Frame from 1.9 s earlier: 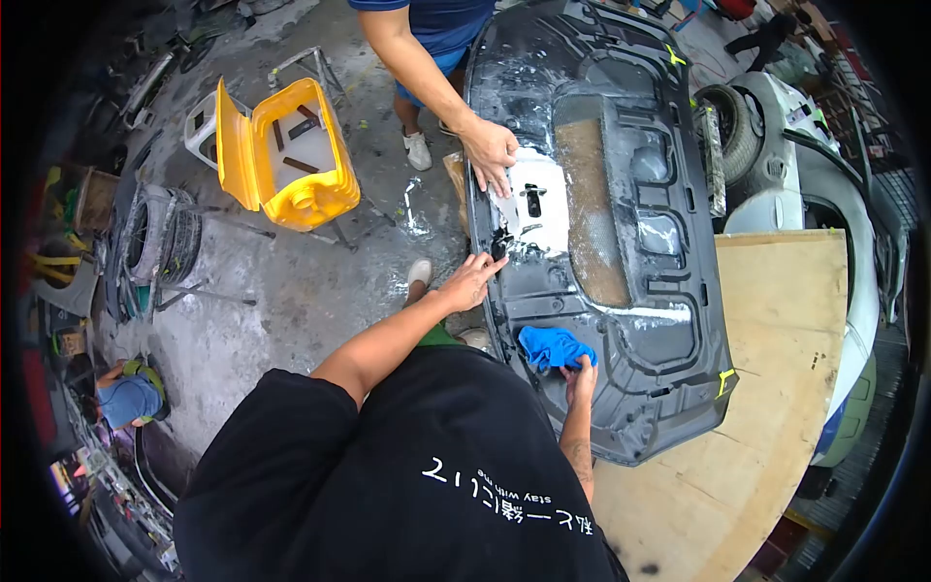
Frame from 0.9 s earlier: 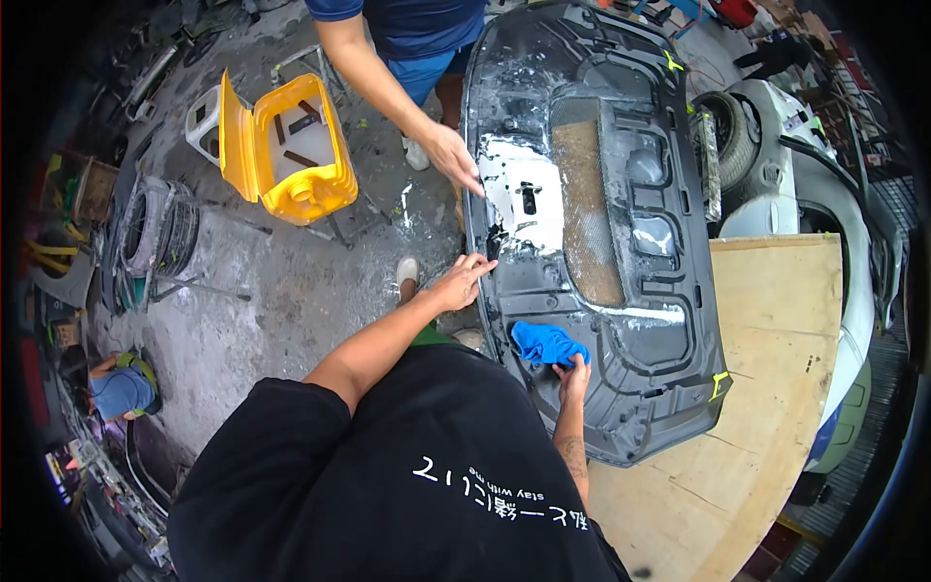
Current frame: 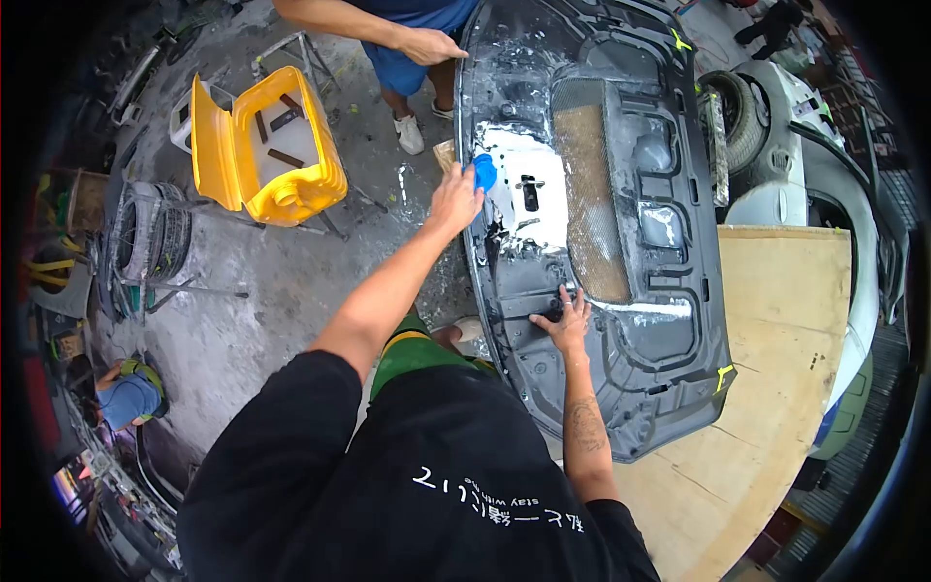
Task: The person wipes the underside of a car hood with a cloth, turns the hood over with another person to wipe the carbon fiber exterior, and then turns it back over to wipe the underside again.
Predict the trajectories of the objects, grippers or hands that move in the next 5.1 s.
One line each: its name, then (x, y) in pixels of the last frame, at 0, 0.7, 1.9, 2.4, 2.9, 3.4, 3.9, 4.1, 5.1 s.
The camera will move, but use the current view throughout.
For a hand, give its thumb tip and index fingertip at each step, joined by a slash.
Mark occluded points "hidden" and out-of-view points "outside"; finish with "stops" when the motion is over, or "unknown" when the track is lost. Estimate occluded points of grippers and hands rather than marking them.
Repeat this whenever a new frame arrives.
blue cloth: (483, 172) (497, 191) (526, 135) (522, 118) (567, 193) (584, 209) (487, 259) (531, 222) (568, 186)
left hand: (482, 181)/(472, 164) (508, 205)/(495, 177) (539, 139)/(548, 133) (533, 127)/(542, 115) (564, 206)/(579, 216) (573, 221)/(598, 217) (479, 250)/(500, 241) (533, 252)/(558, 235) (576, 206)/(585, 210)

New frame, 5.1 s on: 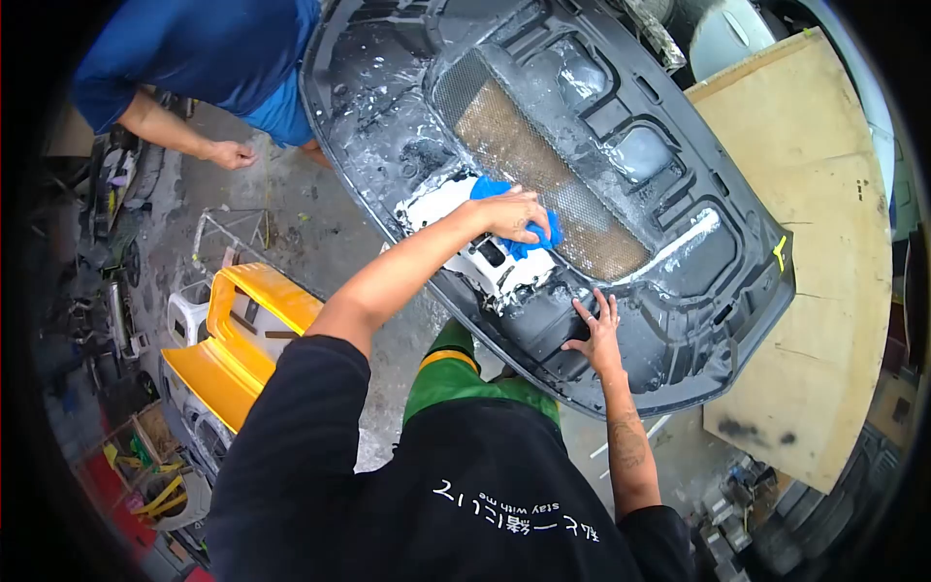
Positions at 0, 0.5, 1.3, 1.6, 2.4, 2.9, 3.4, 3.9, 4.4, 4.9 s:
blue cloth: (515, 218) (420, 216) (418, 242) (490, 309) (518, 312) (602, 383) (606, 436) (564, 511) (638, 455) (705, 384)
left hand: (535, 235)/(547, 229) (428, 227)/(433, 207) (429, 244)/(416, 232) (491, 305)/(475, 297) (528, 328)/(539, 308) (601, 380)/(620, 366) (591, 432)/(594, 421) (544, 512)/(564, 481) (615, 454)/(623, 425) (702, 402)/(706, 365)
right hand: (568, 347)/(574, 299) (568, 345)/(573, 297) (563, 346)/(570, 299) (564, 346)/(572, 300) (569, 349)/(617, 300) (615, 393)/(628, 351) (613, 441)/(634, 411) (575, 495)/(584, 486) (651, 465)/(661, 446) (706, 394)/(719, 356)

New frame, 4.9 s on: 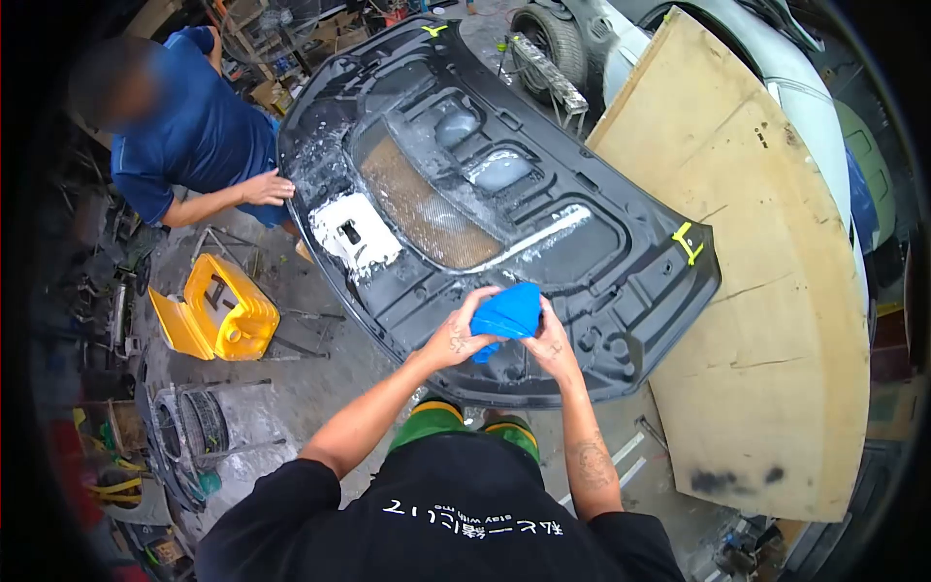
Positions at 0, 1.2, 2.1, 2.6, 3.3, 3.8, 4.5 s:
blue cloth: (505, 313) (496, 158) (511, 150) (514, 159) (690, 436) (691, 493) (663, 474)
left hand: (500, 330)/(490, 282) (495, 134)/(491, 120) (514, 160)/(516, 137) (513, 155)/(521, 147) (684, 438)/(707, 417) (692, 490)/(712, 488) (669, 497)/(703, 478)
right hand: (513, 327)/(530, 290) (560, 358)/(562, 359) (556, 336)/(560, 341) (561, 359)/(564, 363) (688, 453)/(710, 446) (683, 498)/(703, 496) (685, 481)/(680, 476)

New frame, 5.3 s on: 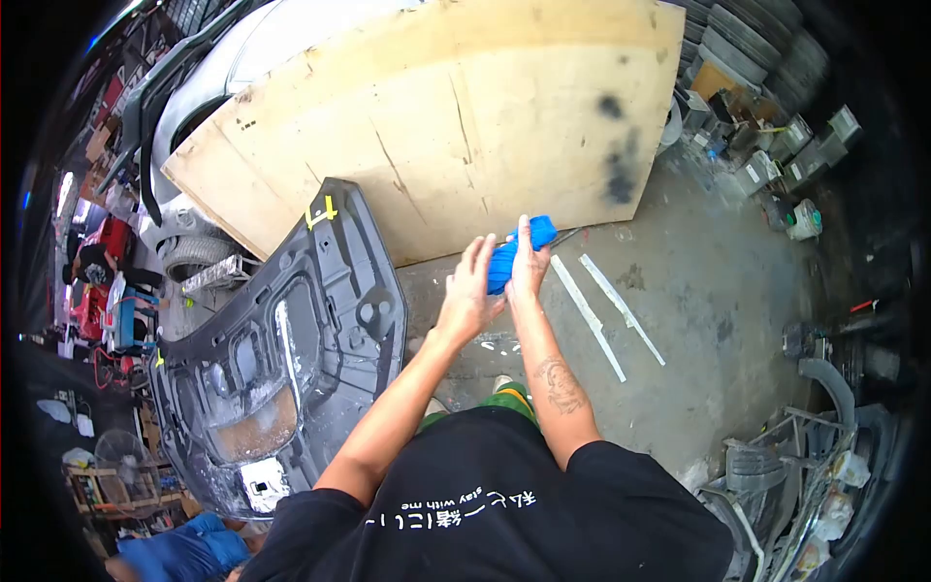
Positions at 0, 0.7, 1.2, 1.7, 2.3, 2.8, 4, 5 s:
blue cloth: (511, 256) (503, 241) (510, 252) (498, 243) (469, 277) (444, 312) outside outside
left hand: (502, 296)/(490, 234) (511, 278)/(478, 219) (511, 283)/(503, 260) (494, 270)/(474, 255) (466, 297)/(450, 280) (455, 328)/(452, 328) outside (371, 426)/(381, 408)
right hand: (527, 214)/(521, 226) (500, 220)/(499, 224) (499, 228)/(501, 229) (490, 218)/(495, 205) (452, 233)/(458, 250) (459, 236)/(463, 260) (379, 519)/(377, 507) (296, 215)/(304, 209)

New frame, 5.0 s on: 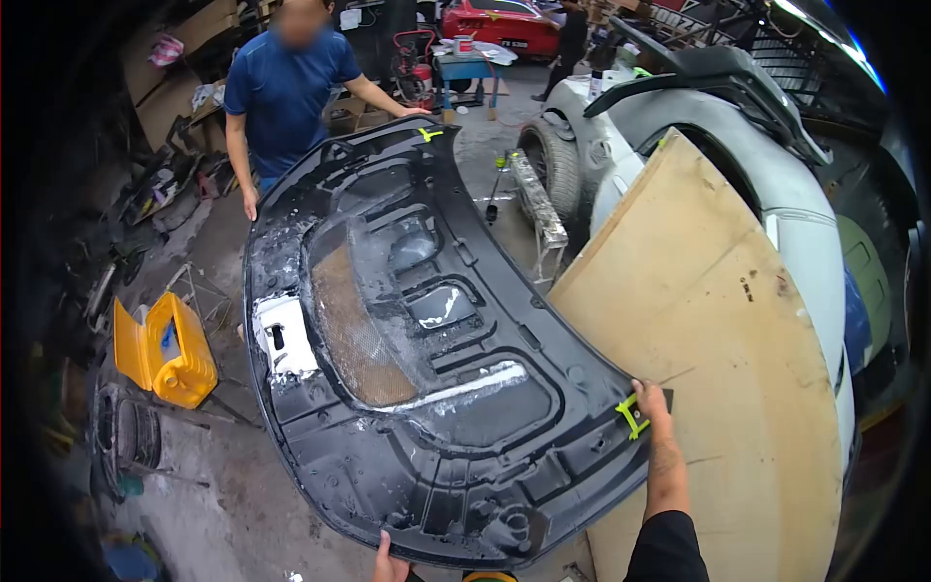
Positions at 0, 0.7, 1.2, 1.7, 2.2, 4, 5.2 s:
black carbon fiber car hood: (422, 335) (439, 339) (399, 426) outside outside (145, 576) (187, 522)
left hand: (383, 534)/(405, 528) (393, 534)/(389, 527) (379, 532)/(384, 525) (370, 570)/(390, 565) (375, 579)/(402, 579) outside unknown
right hand: (634, 377)/(640, 380) (641, 373)/(646, 385) (701, 427)/(710, 400) unknown

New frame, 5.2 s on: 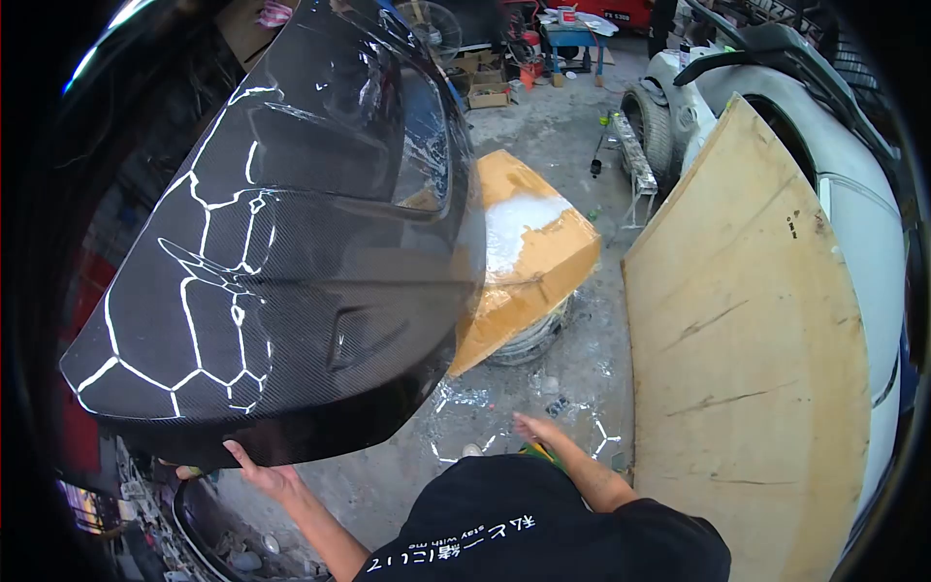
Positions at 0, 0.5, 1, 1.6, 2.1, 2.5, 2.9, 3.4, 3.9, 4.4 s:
black carbon fiber car hood: (313, 240) (287, 255) (286, 246) (271, 283) (258, 296) (257, 298) (263, 297) (302, 286) (306, 295) (314, 266)
left hand: (231, 441)/(238, 425) (223, 439)/(225, 421) (221, 428)/(225, 411) (224, 420)/(225, 407) (227, 420)/(229, 417) (234, 420)/(236, 418) (231, 418)/(230, 407) stops
right hand: (515, 411)/(518, 422) (484, 401)/(487, 407) (570, 443)/(572, 450) (552, 431)/(553, 438) (563, 440)/(561, 444) (564, 435)/(562, 439) (561, 441)/(563, 448) (434, 399)/(434, 356) (405, 410)/(390, 368) (485, 399)/(490, 361)

